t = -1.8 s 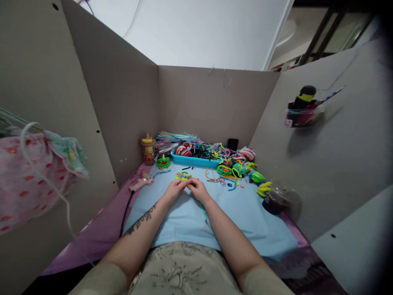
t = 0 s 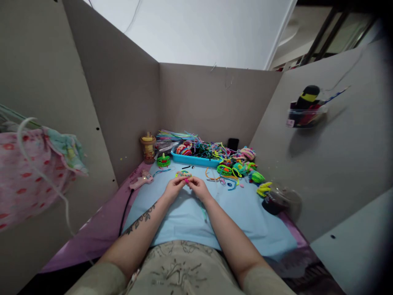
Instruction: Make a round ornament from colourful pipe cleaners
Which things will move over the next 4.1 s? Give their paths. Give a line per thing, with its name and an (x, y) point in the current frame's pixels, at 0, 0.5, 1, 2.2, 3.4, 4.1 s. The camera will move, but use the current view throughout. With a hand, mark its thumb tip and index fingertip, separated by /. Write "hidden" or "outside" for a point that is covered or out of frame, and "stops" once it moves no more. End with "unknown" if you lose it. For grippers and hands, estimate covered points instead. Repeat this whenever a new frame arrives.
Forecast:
pink pipe cleaner: (187, 180) (185, 181) (185, 184) (149, 188) (156, 183) (157, 183)
left hand: (187, 181)/(189, 179) (186, 181)/(188, 184) (189, 183)/(190, 183) (170, 174)/(172, 175) (176, 181)/(180, 181) (177, 181)/(180, 182)
right hand: (187, 182)/(189, 185) (186, 183)/(187, 186) (187, 183)/(187, 183) (189, 184)/(185, 183) (194, 183)/(188, 176) (194, 183)/(187, 176)

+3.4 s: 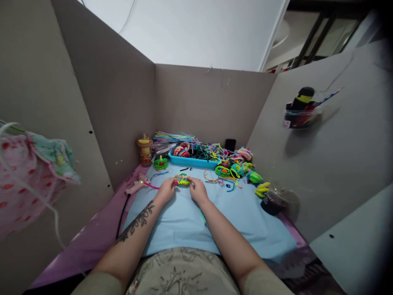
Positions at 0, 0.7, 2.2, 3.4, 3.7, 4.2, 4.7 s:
pink pipe cleaner: (154, 187) (155, 187) (155, 193) (158, 197) stops
right hand: (192, 185)/(186, 178) (192, 186)/(185, 178) (185, 186)/(183, 181) (185, 184)/(184, 184) (184, 185)/(183, 184) (194, 179)/(192, 175) (221, 181)/(219, 181)

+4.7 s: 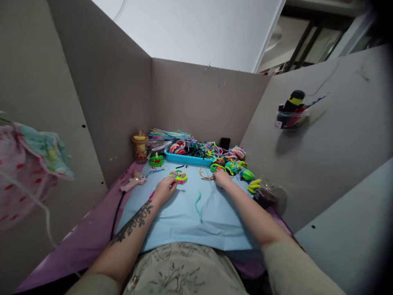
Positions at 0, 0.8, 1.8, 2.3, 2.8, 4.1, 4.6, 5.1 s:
pink pipe cleaner: (152, 196) (152, 196) (151, 196) (152, 194) (151, 195) (151, 194) (154, 192) (158, 187)
small metal scissors: (209, 179) (210, 178) (209, 185) (209, 173) (182, 191) (181, 191) (183, 190) (187, 190)
teal pipe cleaner: (197, 206) (197, 206) (197, 206) (225, 184) (230, 181) stops
left hand: (177, 183)/(179, 184) (177, 183)/(178, 184) (177, 183)/(178, 184) (177, 183)/(178, 184) (173, 179)/(174, 179) (175, 180)/(177, 179) (178, 182)/(180, 181) (182, 177)/(184, 176)
right hand: (216, 178)/(214, 178) (216, 176)/(217, 176) (208, 190)/(206, 189) (211, 178)/(211, 177) (179, 200)/(188, 202) (178, 197)/(185, 200) (178, 197)/(182, 200) (180, 189)/(187, 197)

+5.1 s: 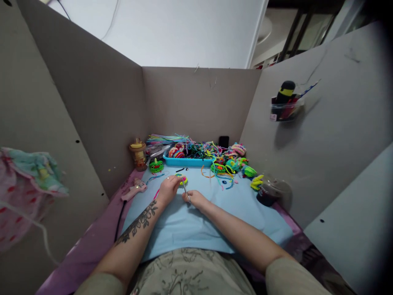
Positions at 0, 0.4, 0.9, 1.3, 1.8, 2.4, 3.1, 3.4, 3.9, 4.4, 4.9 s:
pink pipe cleaner: (158, 193) (188, 180) (170, 196) (169, 197) stops
small metal scissors: (186, 194) (197, 192) (200, 193) (198, 195) (199, 198) (198, 195) stops
left hand: (181, 182)/(183, 180) (189, 181)/(191, 183) (192, 184)/(193, 187) (191, 185)/(193, 187) (191, 186)/(193, 186) (190, 186)/(192, 186) (190, 185)/(192, 187) (190, 186)/(193, 188) (190, 186)/(192, 188) (190, 186)/(192, 187) (188, 184)/(189, 185)
right hand: (180, 194)/(188, 201) (192, 192)/(198, 202) (198, 193)/(204, 207) (195, 197)/(202, 209) (196, 206)/(198, 209) (195, 194)/(200, 208) (197, 196)/(202, 208) (196, 193)/(199, 208) (197, 195)/(202, 208) (196, 194)/(201, 208) (195, 193)/(195, 206)

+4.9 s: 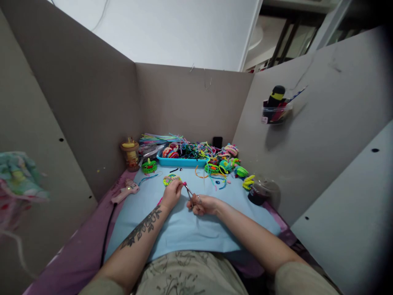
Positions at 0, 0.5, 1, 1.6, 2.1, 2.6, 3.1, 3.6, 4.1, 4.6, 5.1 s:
pink pipe cleaner: (161, 200) (173, 177) (178, 183) (180, 184) (158, 201) (155, 201) (156, 201) (156, 197) stops
small metal scissors: (190, 196) (199, 182) stops
left hand: (182, 185)/(183, 186) (173, 179)/(174, 181) (178, 181)/(178, 184) (179, 184)/(179, 188) (179, 186)/(179, 190) (177, 183)/(177, 187) (178, 183)/(177, 187) (180, 184)/(180, 184) (180, 183)/(181, 187) (180, 183)/(178, 192) (181, 185)/(180, 183)
right hand: (189, 194)/(189, 207) (195, 190)/(197, 195) (185, 181)/(183, 180) (182, 184)/(181, 184) (182, 186)/(179, 186) (182, 183)/(181, 187) (184, 183)/(182, 182) (184, 183)/(182, 183) (181, 186)/(180, 184) (181, 186)/(181, 186) (184, 183)/(183, 185)

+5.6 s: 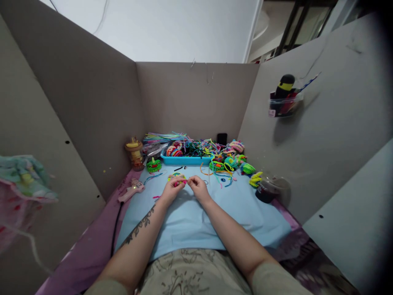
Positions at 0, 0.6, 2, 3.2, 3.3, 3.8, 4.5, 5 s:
pink pipe cleaner: (160, 197) (161, 195) (148, 190) stops
left hand: (186, 184)/(186, 181) (185, 183)/(186, 183) (174, 186)/(172, 175) (175, 180)/(173, 174) (174, 180)/(172, 173) (174, 179)/(172, 176) (173, 179)/(174, 180) (175, 179)/(175, 179)
right hand: (188, 181)/(188, 183) (188, 182)/(187, 183) (177, 179)/(177, 179) (184, 180)/(181, 180) (184, 180)/(181, 180) (179, 180)/(176, 179) (178, 179)/(176, 180) (181, 180)/(178, 179)

